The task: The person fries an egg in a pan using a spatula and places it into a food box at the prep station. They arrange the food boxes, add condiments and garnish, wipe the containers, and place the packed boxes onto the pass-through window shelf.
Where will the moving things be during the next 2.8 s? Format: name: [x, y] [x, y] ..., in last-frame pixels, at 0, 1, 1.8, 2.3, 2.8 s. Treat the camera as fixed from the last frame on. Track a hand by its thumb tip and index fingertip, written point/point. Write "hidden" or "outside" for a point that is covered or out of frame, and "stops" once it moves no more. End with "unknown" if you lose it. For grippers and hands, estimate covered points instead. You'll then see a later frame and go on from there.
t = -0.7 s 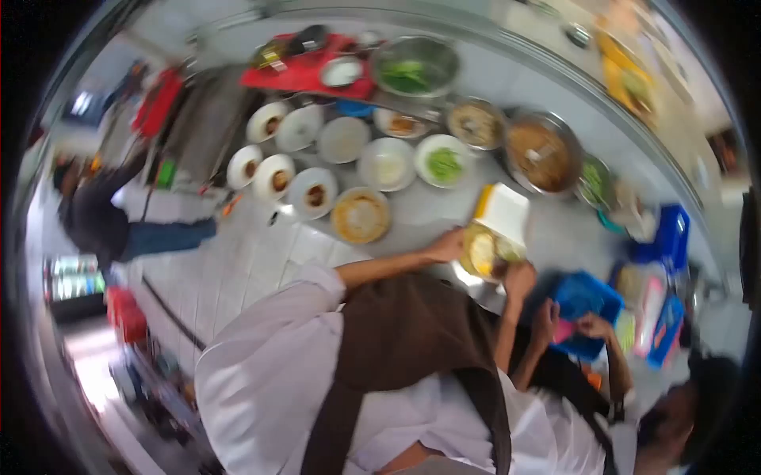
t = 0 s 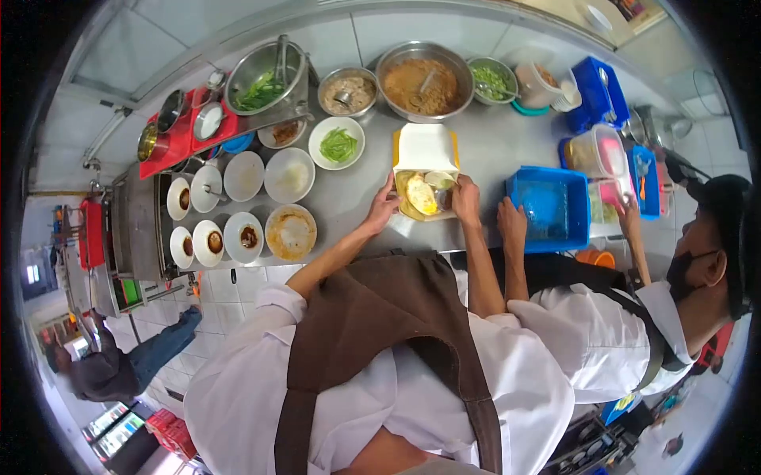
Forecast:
yellow takeaway box with fried egg meal: [426, 177] [417, 174] [446, 163] [568, 28] outside
left hand: [401, 198]/[392, 172] [391, 207]/[393, 184] [400, 198]/[412, 175] [532, 27]/[528, 12] [553, 11]/outside
right hand: [456, 183]/[455, 180] [451, 174]/[453, 173] [495, 157]/[475, 150] [609, 43]/[588, 35] outside

